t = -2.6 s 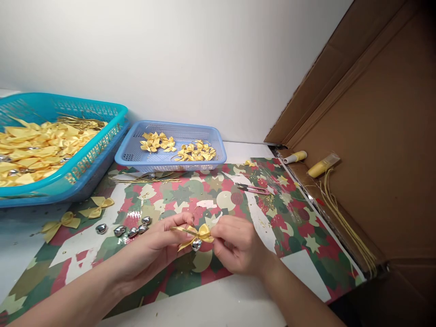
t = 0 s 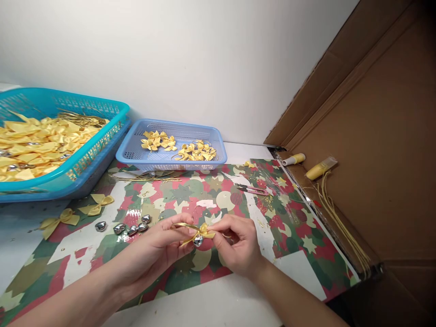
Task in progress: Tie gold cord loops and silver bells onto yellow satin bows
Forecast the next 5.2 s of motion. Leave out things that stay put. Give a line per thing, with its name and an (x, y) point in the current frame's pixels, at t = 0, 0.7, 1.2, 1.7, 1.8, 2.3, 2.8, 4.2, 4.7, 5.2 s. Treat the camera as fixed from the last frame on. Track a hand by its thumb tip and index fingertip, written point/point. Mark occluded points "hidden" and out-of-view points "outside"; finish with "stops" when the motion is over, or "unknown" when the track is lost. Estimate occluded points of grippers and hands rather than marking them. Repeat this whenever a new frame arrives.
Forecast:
yellow satin bow with gold loop and silver bell: (202, 233) (202, 232) (201, 224) (198, 222) (198, 222) (199, 224) (192, 221) (194, 244) (193, 243) (190, 231)
left hand: (197, 234)/(193, 226) (202, 231)/(193, 230) (199, 222)/(191, 223) (197, 224)/(190, 223) (198, 224)/(191, 224) (198, 225)/(194, 232) (195, 221)/(193, 224) (193, 253)/(183, 233) (193, 255)/(180, 231) (190, 241)/(185, 216)
right hand: (215, 232)/(209, 239) (209, 232)/(206, 238) (206, 226)/(203, 227) (214, 230)/(207, 228) (207, 240)/(200, 238) (207, 224)/(198, 225) (203, 222)/(196, 225) (356, 204)/(348, 205) (329, 162)/(331, 173) (259, 239)/(255, 228)

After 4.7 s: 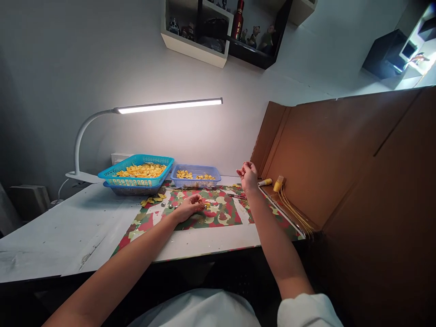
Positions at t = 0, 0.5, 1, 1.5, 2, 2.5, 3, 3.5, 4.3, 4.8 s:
right hand: (243, 161)/(245, 164) (225, 177)/(224, 176) (234, 190)/(234, 190) (207, 206)/(207, 208) stops

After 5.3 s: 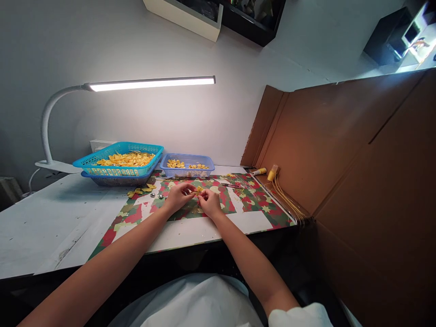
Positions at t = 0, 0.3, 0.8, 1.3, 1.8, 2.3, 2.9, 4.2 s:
yellow satin bow with gold loop and silver bell: (198, 191) (198, 192) (195, 197) (192, 197) (194, 194) (191, 195) (194, 195) (195, 194)
right hand: (199, 196)/(199, 199) (199, 196)/(199, 198) (201, 198)/(201, 200) (232, 182)/(230, 184) (238, 183)/(234, 183) (228, 182)/(226, 185) (199, 195)/(199, 197) (198, 199)/(197, 201)

